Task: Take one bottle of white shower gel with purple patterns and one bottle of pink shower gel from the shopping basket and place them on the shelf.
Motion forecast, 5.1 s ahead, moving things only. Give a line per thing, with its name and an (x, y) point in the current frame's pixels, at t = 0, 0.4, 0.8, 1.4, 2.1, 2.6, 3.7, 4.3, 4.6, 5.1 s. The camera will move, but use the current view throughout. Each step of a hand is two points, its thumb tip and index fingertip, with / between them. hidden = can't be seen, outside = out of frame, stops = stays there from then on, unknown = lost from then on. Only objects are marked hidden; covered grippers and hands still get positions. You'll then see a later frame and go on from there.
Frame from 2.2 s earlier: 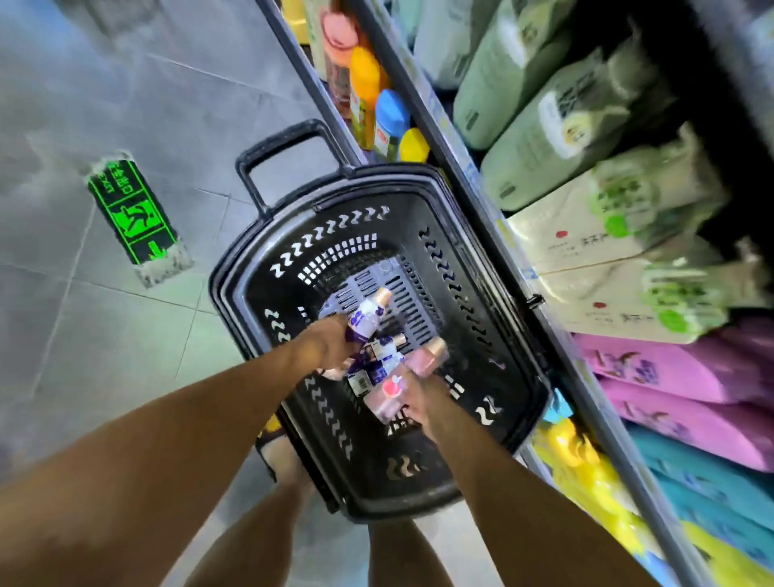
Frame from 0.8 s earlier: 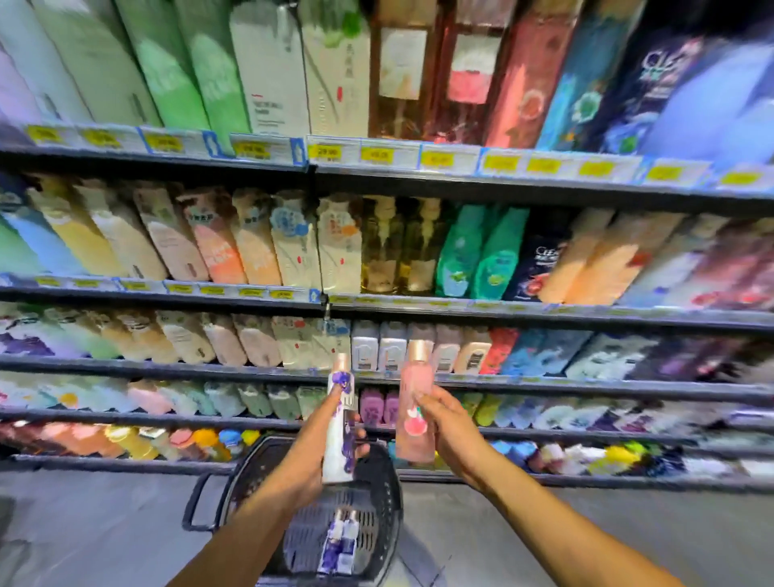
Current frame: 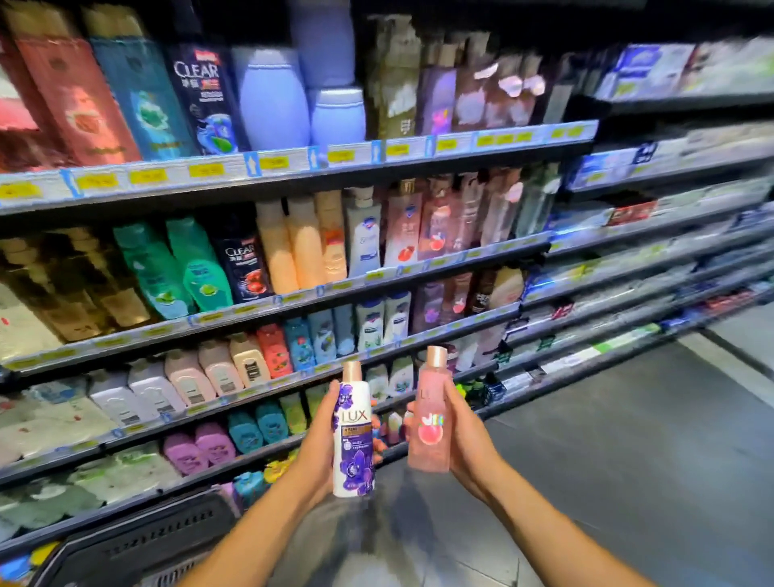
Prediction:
pink LUX shower gel bottle: (432, 413) (566, 414) (620, 379) (608, 289) (588, 221) (664, 93) outside outside outside outside
white LUX shower gel bottle with purple flowers: (353, 433) (488, 411) (556, 357) (555, 281) (551, 238) (593, 120) outside outside stops
left hand: (347, 383)/(381, 416) (489, 362)/(514, 395) (560, 316)/(580, 346) (552, 251)/(573, 272) (542, 210)/(561, 226) (593, 74)/(607, 102) outside outside stops
right hand: (447, 381)/(420, 399) (584, 385)/(552, 395) (637, 350)/(607, 361) (618, 264)/(596, 277) (577, 213)/(564, 225) (624, 98)/(614, 98) outside outside outside outside

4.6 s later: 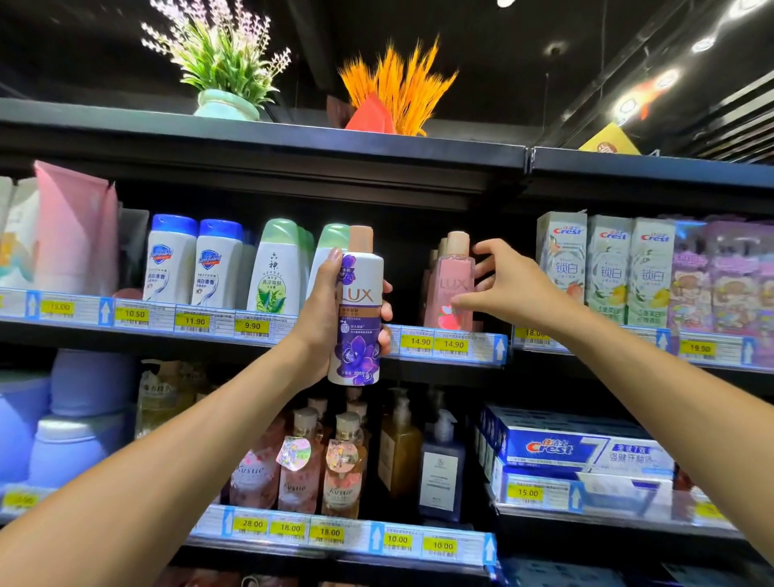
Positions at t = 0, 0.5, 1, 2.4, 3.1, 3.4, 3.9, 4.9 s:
pink LUX shower gel bottle: (453, 288) (454, 289) (455, 288) (434, 280) stops
white LUX shower gel bottle with purple flowers: (357, 311) (358, 312) (361, 315) (393, 281) (390, 278) (393, 278) (392, 279) (387, 280)
left hand: (348, 252)/(390, 298) (346, 252)/(389, 299) (351, 253)/(397, 303) (335, 338)/(350, 317) stops
right hand: (450, 304)/(471, 254) (451, 319)/(471, 260) (439, 285)/(455, 253) (383, 274)/(402, 255) (367, 346)/(383, 313) (370, 344)/(390, 313) (368, 343)/(390, 310) (357, 339)/(386, 310)

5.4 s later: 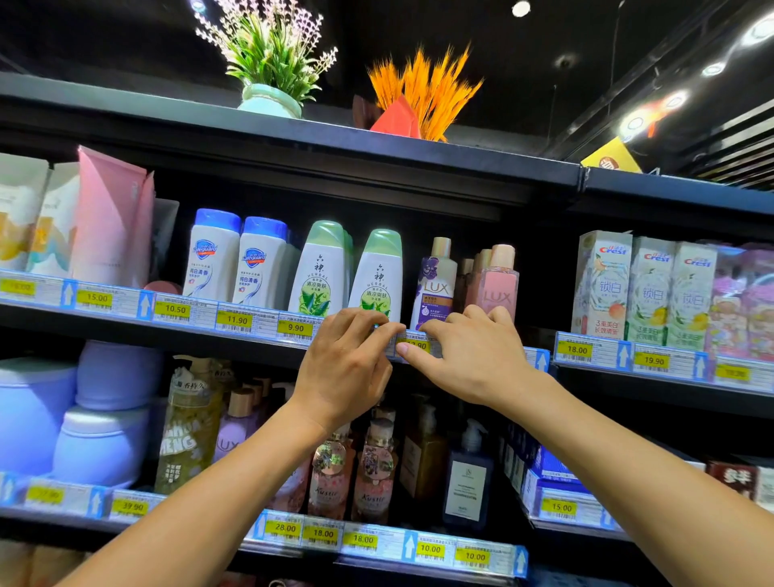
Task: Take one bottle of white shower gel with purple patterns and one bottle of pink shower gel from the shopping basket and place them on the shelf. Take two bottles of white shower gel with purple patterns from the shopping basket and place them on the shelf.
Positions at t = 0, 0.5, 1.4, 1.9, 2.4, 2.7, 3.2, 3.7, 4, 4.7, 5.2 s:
left hand: (380, 351)/(393, 324) (379, 349)/(392, 324) (260, 441)/(270, 383) outside unknown
right hand: (402, 340)/(425, 332) (400, 339)/(425, 335) (320, 409)/(328, 367) outside unknown

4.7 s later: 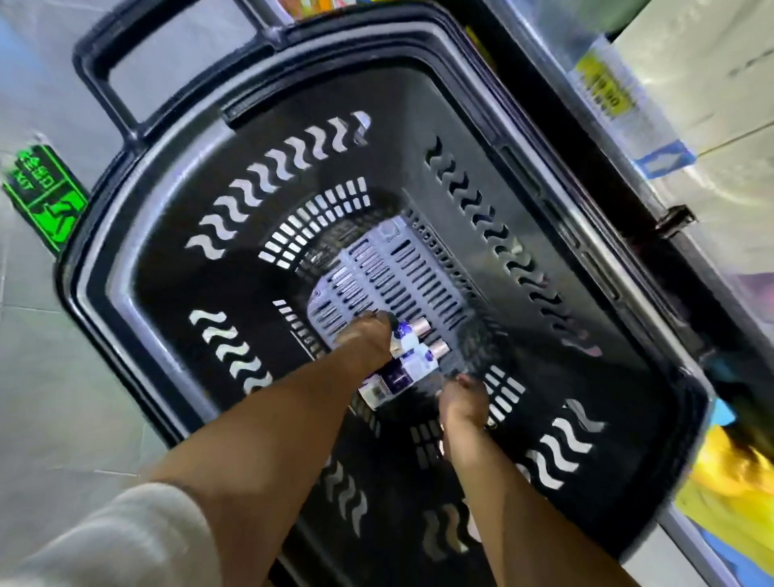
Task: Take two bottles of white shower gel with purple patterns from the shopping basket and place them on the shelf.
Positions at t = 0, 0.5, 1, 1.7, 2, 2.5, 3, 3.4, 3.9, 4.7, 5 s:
white LUX shower gel bottle with purple flowers: (397, 341) (365, 319) (223, 321) (29, 360) hidden hidden hidden hidden hidden hidden hidden
white LUX shower gel bottle with purple flowers: (402, 374) (402, 374) (401, 374) (391, 388) hidden hidden hidden hidden hidden hidden hidden
left hand: (386, 356)/(383, 321) (370, 334)/(356, 308) (241, 284)/(268, 307) outside/(137, 281) unknown
right hand: (449, 389)/(449, 386) (428, 396)/(422, 389) (389, 359)/(392, 378) (387, 372)/(389, 358) unknown

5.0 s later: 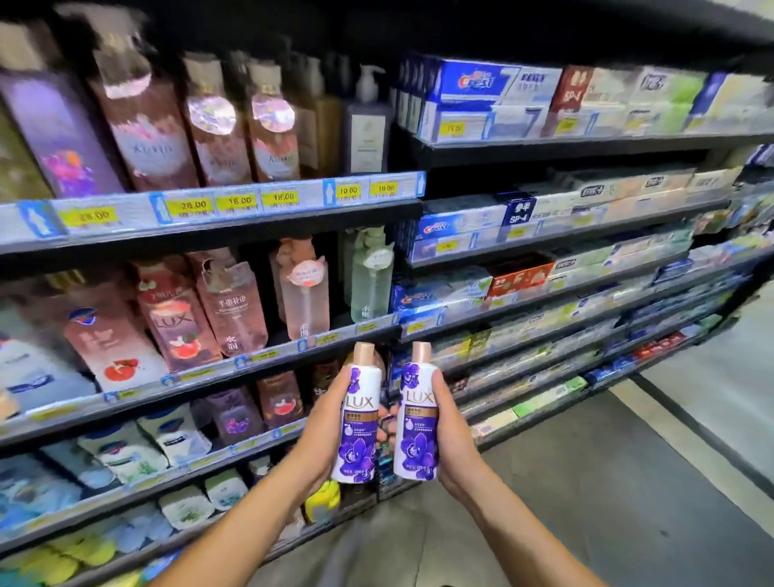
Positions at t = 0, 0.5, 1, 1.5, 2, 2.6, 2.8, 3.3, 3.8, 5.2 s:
white LUX shower gel bottle with purple flowers: (357, 418) (358, 327) (289, 102) outside outside outside outside outside outside outside
white LUX shower gel bottle with purple flowers: (417, 416) (410, 309) (398, 44) outside outside outside outside outside outside hidden
left hand: (357, 368)/(379, 395) (342, 275)/(372, 304) (293, 19)/(308, 81) outside outside outside outside outside outside outside
right hand: (422, 372)/(394, 405) (409, 300)/(377, 304) (391, 11)/(371, 22) outside outside outside outside outside outside outside

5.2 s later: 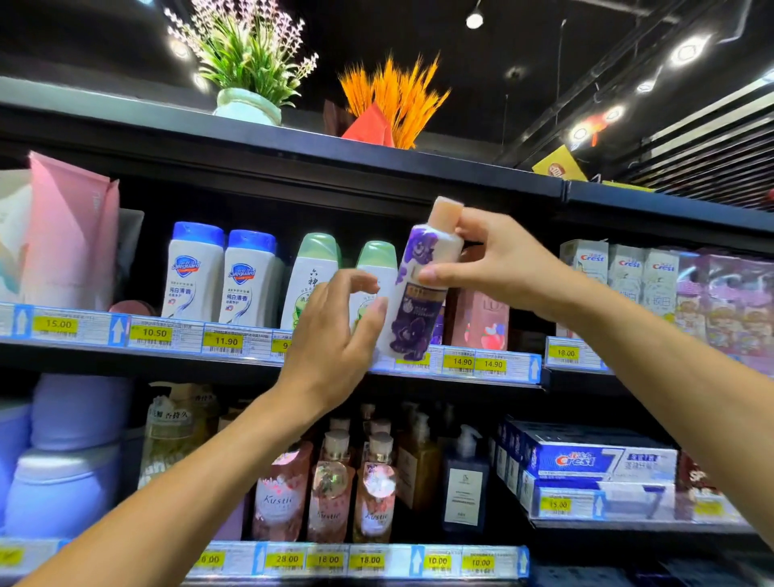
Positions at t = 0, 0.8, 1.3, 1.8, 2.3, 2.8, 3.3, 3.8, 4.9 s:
left hand: (380, 299)/(377, 290) (361, 356)/(367, 339) (359, 359)/(367, 342) (358, 361)/(366, 344) (357, 360)/(366, 347) (298, 344)/(311, 331) (164, 290)/(154, 211) (184, 310)/(168, 313) (191, 312)/(168, 311)
right hand: (421, 279)/(424, 250) (425, 288)/(442, 257) (420, 323)/(419, 252) (425, 328)/(421, 250) (423, 327)/(421, 249) (385, 305)/(397, 238) (228, 297)/(252, 215) (223, 316)/(266, 316) (226, 312)/(259, 310)

